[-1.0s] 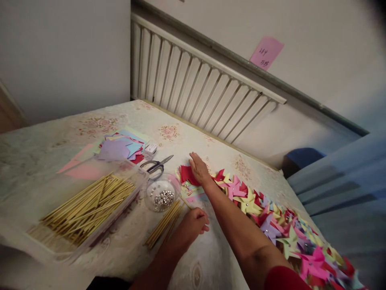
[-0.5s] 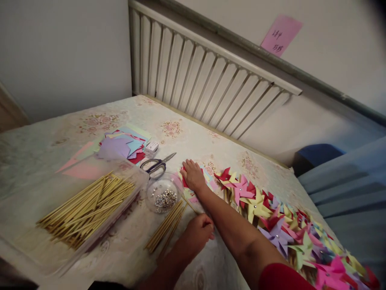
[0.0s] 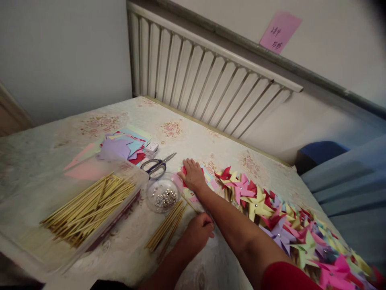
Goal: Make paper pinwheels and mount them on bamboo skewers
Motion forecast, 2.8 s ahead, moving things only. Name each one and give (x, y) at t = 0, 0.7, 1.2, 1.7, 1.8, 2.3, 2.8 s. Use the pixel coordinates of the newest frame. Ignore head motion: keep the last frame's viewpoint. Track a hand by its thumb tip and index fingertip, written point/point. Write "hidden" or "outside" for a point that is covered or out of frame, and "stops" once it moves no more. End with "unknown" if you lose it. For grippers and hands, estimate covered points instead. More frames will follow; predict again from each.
right hand: (178, 172)/(183, 160) (182, 171)/(186, 160) (189, 169)/(187, 168) (187, 172)/(187, 172) (186, 173)/(187, 173) (185, 177)/(185, 171) (182, 180)/(186, 168)

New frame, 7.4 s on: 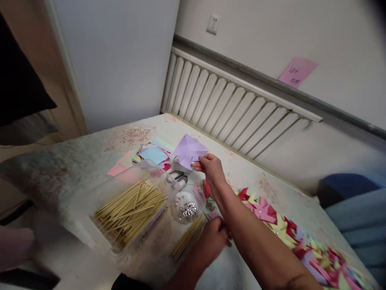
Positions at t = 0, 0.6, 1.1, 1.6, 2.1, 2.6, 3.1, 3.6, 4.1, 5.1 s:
purple paper square: (189, 151) (227, 201) (228, 203) (229, 207) (230, 211) (230, 215) (230, 214) (231, 213) (235, 213) (236, 214)
left hand: (231, 227)/(232, 230) (229, 213)/(225, 207) (229, 214)/(226, 207) (231, 216)/(228, 209) (235, 224)/(228, 217) (233, 229)/(228, 217) (232, 225)/(226, 212) (235, 227)/(229, 214) (236, 234)/(234, 219) (234, 229)/(231, 231)
right hand: (197, 157)/(202, 159) (238, 211)/(240, 215) (236, 214)/(236, 214) (233, 218)/(231, 217) (234, 224)/(234, 218) (232, 227)/(233, 224) (231, 224)/(231, 228) (232, 224)/(232, 227) (235, 222)/(235, 228) (235, 222)/(236, 227)

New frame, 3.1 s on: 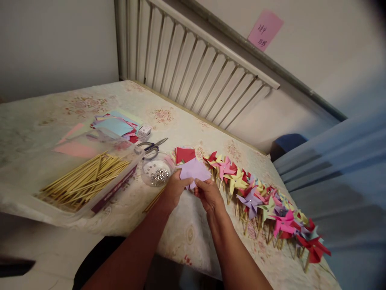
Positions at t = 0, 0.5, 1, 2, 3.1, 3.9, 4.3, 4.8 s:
purple paper square: (194, 172) (195, 171) (198, 170) (199, 171) (201, 174) (200, 177) (205, 179) (227, 211)
left hand: (195, 179)/(192, 171) (197, 180)/(194, 172) (198, 184)/(198, 175) (197, 182)/(195, 184) (195, 180)/(193, 178) (192, 176)/(190, 177) (199, 181)/(197, 181) (221, 217)/(216, 212)

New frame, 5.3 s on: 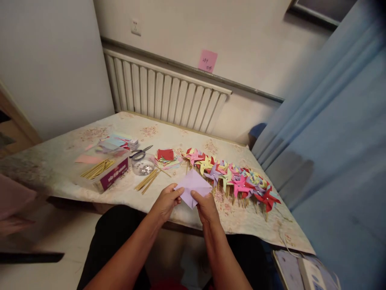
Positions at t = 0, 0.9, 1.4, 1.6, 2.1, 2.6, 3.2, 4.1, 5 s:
purple paper square: (193, 186) (199, 192) (199, 192) (198, 192) (197, 193) (192, 189) (189, 189) (185, 196) (185, 194)
left hand: (186, 188)/(182, 188) (190, 198)/(185, 200) (192, 199)/(190, 199) (191, 199)/(189, 199) (189, 198)/(184, 202) (185, 196)/(180, 198) (183, 195)/(178, 200) (180, 193)/(183, 191) (187, 197)/(187, 187)
right hand: (192, 191)/(194, 181) (200, 197)/(201, 187) (200, 197)/(202, 185) (199, 197)/(201, 185) (198, 198)/(198, 191) (196, 200)/(199, 206) (197, 199)/(197, 205) (190, 202)/(190, 200) (194, 206)/(188, 196)

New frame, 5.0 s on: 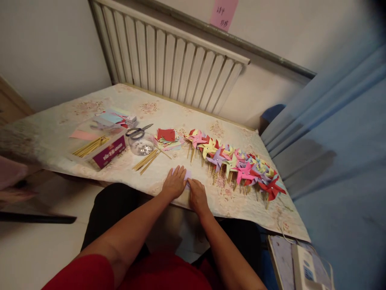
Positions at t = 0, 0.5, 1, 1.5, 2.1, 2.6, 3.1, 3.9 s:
right hand: (193, 189)/(188, 179) (194, 197)/(187, 185) (188, 195)/(185, 183) (190, 201)/(188, 191) (191, 164)/(190, 161) (191, 171)/(189, 168) (181, 179)/(178, 172) (180, 182)/(185, 172)

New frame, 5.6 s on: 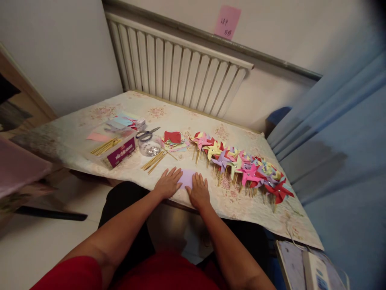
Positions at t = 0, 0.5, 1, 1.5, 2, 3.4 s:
right hand: (186, 186)/(193, 175) (195, 196)/(201, 185) (183, 196)/(186, 182) (186, 200)/(189, 186) stops

